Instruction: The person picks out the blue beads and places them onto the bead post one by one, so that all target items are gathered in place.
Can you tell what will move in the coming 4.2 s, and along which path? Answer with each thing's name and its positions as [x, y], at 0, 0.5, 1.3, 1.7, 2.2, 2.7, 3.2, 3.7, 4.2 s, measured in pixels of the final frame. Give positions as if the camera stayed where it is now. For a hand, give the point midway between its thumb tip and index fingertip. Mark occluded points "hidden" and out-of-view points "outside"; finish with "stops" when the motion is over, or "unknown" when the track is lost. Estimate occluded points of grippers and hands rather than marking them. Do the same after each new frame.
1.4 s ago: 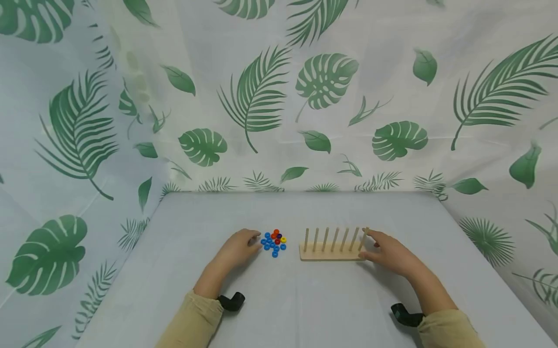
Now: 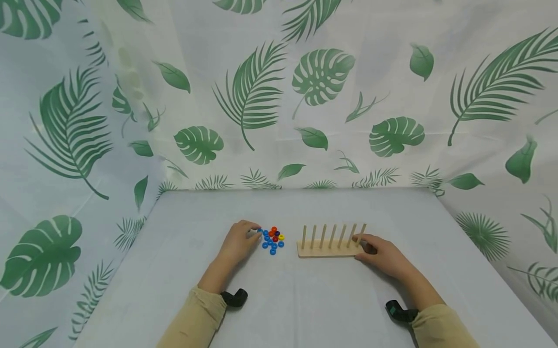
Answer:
blue bead: [260, 231] [274, 211] [303, 221] [306, 225] [306, 231] [305, 237] [304, 240] [303, 243] [303, 246]
left hand: [270, 230] [286, 212] [313, 222] [315, 225] [316, 231] [315, 236] [314, 239] [315, 244] [314, 245]

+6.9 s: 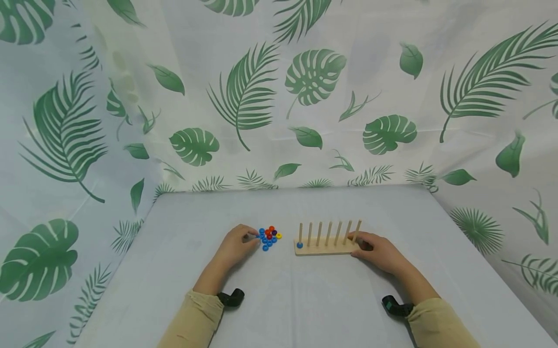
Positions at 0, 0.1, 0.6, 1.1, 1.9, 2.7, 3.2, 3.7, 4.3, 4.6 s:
blue bead: [258, 237] [257, 234] [266, 223] [285, 218] [301, 223] [300, 240] stops
left hand: [269, 238] [268, 235] [278, 225] [295, 220] [311, 223] [310, 240] [310, 242] [310, 243] [303, 237] [287, 234]

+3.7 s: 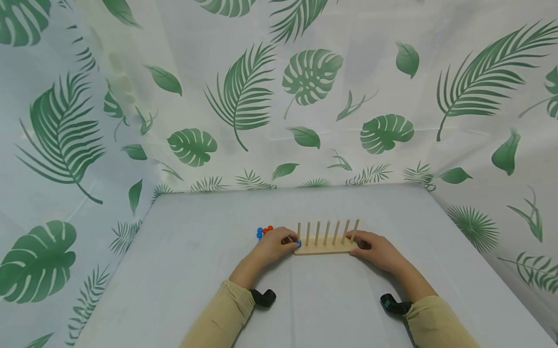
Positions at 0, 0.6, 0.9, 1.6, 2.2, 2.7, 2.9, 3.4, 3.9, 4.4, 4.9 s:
blue bead: hidden hidden hidden [262, 240] [262, 240] [262, 240] [262, 240] [260, 240] [260, 240] [258, 238] [259, 228]
left hand: [308, 242] [301, 237] [285, 233] [270, 239] [272, 242] [271, 240] [271, 240] [270, 239] [271, 241] [269, 238] [272, 230]

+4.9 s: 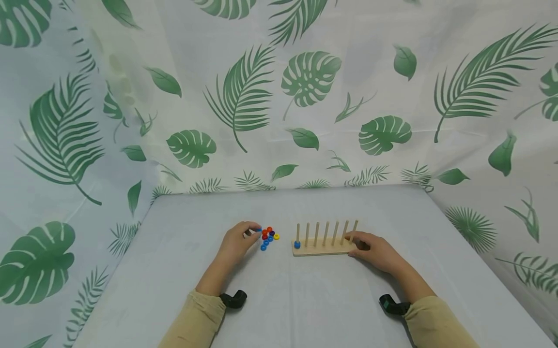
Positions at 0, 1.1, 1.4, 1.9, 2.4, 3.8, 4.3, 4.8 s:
blue bead: [258, 229] [297, 221] [299, 223] [298, 231] [298, 237] stops
left hand: [271, 231] [308, 221] [310, 223] [309, 230] [308, 237] [278, 229] [269, 233] [268, 235]

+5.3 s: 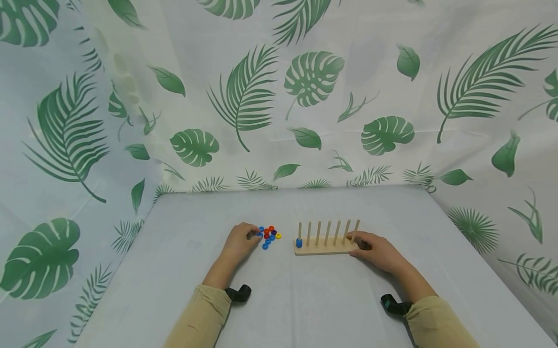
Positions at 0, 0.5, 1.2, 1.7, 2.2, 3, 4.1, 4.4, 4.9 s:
blue bead: [259, 233] [260, 230] [277, 219] [292, 219] [299, 221] [301, 231] [299, 237] stops
left hand: [270, 235] [271, 230] [288, 218] [302, 219] [310, 221] [310, 230] [298, 229] [280, 223] [270, 225]

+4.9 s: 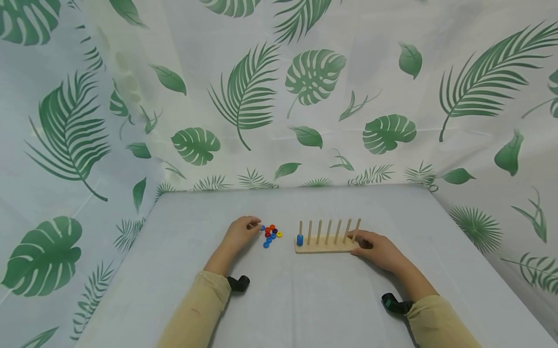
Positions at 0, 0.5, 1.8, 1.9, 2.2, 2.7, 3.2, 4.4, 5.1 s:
blue bead: [262, 228] [261, 227] [266, 220] [268, 218] [275, 214] [288, 211] [299, 216] [301, 226] [300, 234]
left hand: [271, 224] [272, 226] [277, 220] [279, 219] [285, 215] [298, 213] [310, 217] [312, 226] [311, 233]

